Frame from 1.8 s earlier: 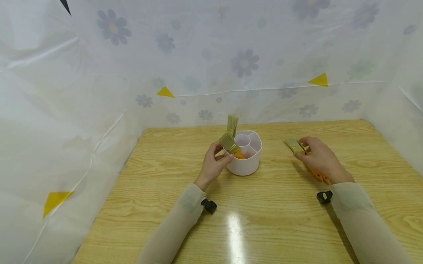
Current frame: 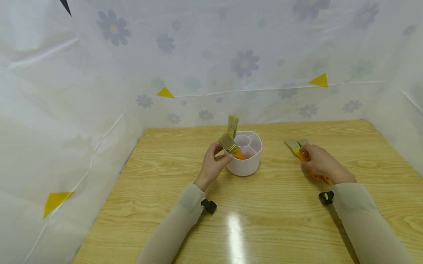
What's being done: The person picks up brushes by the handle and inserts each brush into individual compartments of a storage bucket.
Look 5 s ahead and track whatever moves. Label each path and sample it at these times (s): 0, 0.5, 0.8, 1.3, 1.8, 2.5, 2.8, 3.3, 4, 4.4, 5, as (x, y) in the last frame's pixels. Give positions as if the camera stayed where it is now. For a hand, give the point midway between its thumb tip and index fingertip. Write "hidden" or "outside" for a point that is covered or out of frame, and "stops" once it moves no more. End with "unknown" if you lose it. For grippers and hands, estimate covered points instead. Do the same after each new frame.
right hand: (302, 156) (302, 158) (302, 158) (302, 158) (301, 158) (297, 157) (298, 158) (295, 157) (294, 156) stops

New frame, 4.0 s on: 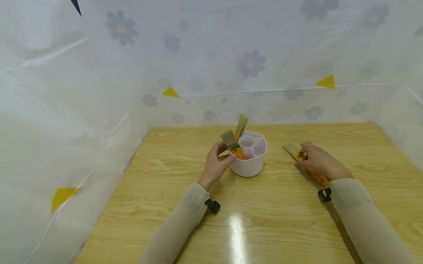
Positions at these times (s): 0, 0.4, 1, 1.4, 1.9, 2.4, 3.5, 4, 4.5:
paintbrush with orange handle: (301, 159) (300, 159) (301, 158) (300, 158) (300, 158) (300, 158) (301, 152) (302, 149) (303, 147)
right hand: (299, 157) (298, 156) (299, 155) (297, 156) (298, 157) (299, 159) (296, 152) (298, 149) (298, 145)

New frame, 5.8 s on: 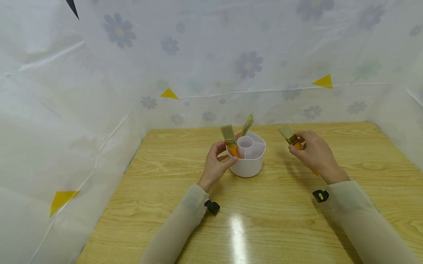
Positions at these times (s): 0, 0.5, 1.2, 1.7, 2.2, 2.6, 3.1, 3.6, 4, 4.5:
paintbrush with orange handle: (297, 146) (295, 144) (291, 143) (289, 142) (286, 141) (283, 140) (280, 139) (277, 137) (273, 135) (269, 132)
right hand: (294, 141) (291, 140) (288, 139) (286, 138) (283, 136) (280, 135) (277, 134) (273, 132) (269, 130) (266, 128)

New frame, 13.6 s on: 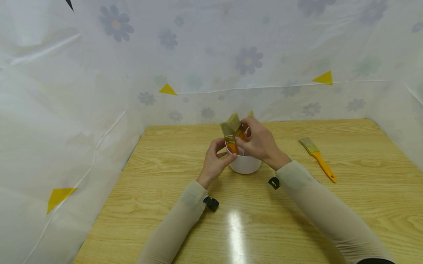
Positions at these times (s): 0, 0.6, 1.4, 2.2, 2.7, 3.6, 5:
right hand: (241, 131) (241, 133) (242, 134) (242, 133) (242, 134) (247, 135) (264, 138)

